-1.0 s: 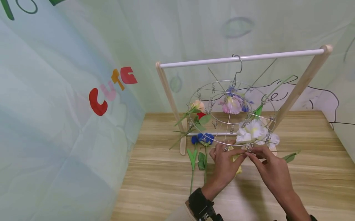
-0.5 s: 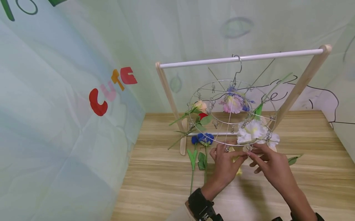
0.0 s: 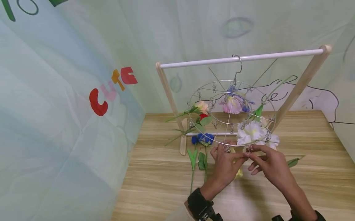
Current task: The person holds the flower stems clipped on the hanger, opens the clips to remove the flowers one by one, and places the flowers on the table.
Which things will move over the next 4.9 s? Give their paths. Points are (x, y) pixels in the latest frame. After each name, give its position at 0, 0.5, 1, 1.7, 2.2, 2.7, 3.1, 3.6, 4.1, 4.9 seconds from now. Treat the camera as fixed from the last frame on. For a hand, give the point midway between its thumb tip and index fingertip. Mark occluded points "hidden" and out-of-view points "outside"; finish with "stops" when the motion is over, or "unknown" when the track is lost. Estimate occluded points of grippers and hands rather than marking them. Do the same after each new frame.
yellow artificial iris: (247, 157) (247, 160) (245, 163) (241, 165) (240, 166) (238, 165) (235, 163) (232, 163) (229, 162) (227, 161)
left hand: (240, 155) (239, 159) (235, 162) (230, 163) (230, 164) (228, 161) (223, 157) (217, 157) (217, 159) (217, 162)
right hand: (239, 151) (241, 151) (241, 150) (237, 164) (235, 169) (232, 168) (231, 168) (227, 168) (223, 167) (221, 163)

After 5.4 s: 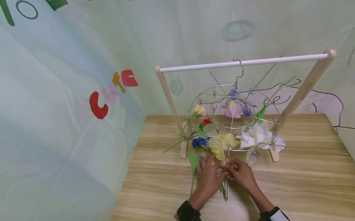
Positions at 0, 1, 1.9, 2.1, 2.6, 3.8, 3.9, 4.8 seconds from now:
left hand: (219, 169) (219, 177) (218, 176) (218, 176) (217, 173) (217, 167) stops
right hand: (219, 164) (220, 164) (219, 164) (219, 164) (229, 163) (265, 154) (266, 152) (264, 140)

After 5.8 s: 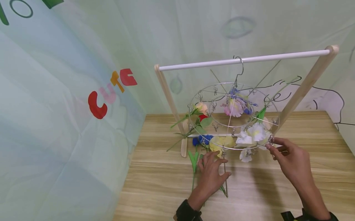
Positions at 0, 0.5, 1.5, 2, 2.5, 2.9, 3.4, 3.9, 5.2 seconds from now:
white iris with bare stem: (267, 145) (263, 150) (253, 156) (250, 159) (249, 160) (247, 161) (247, 164) (249, 170) (248, 174)
left hand: (222, 166) (225, 166) (233, 168) (236, 161) (237, 158) (238, 159) (236, 162) (233, 165) (234, 171)
right hand: (261, 142) (256, 147) (246, 154) (244, 156) (243, 158) (241, 159) (244, 158) (246, 154) (237, 167)

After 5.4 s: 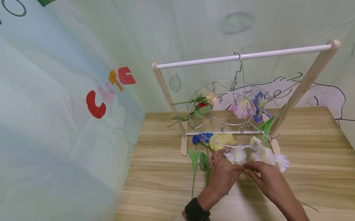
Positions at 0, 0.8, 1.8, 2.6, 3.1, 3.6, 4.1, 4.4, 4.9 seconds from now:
white iris with bare stem: (247, 171) (245, 171) (245, 170) (250, 165) (250, 162) (251, 160) (247, 160) (245, 160) (244, 161)
left hand: (236, 169) (234, 168) (228, 163) (224, 163) (223, 166) stops
right hand: (236, 167) (235, 170) (237, 169) (241, 162) (241, 157) (243, 153) (241, 152) (239, 152) (236, 154)

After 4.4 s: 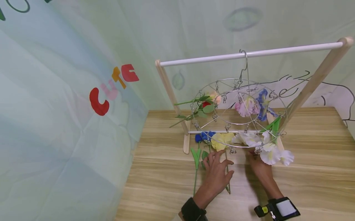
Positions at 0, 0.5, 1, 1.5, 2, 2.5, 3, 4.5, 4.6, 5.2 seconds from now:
white iris with bare stem: (249, 160) (247, 161) (251, 169) stops
white iris with green leaves: (274, 126) (274, 126) (274, 126) (274, 126) (274, 126) (274, 126) (270, 128) (263, 147) (263, 147) (259, 150)
left hand: (225, 166) (226, 166) (226, 167) (226, 167) (229, 166) (229, 166) (229, 166) (217, 157) (217, 157) (212, 157)
right hand: (242, 152) (239, 153) (239, 153) (261, 162) (286, 146) (280, 131) (271, 133) (249, 148) (248, 148) (243, 152)

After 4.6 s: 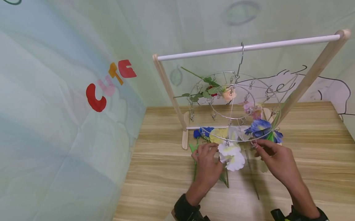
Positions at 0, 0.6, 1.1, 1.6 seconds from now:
white iris with green leaves: (261, 141) (257, 144) (254, 147) (244, 152)
left hand: (215, 152) (210, 152) (207, 151) (204, 152)
right hand: (245, 143) (240, 147) (235, 149) (227, 151)

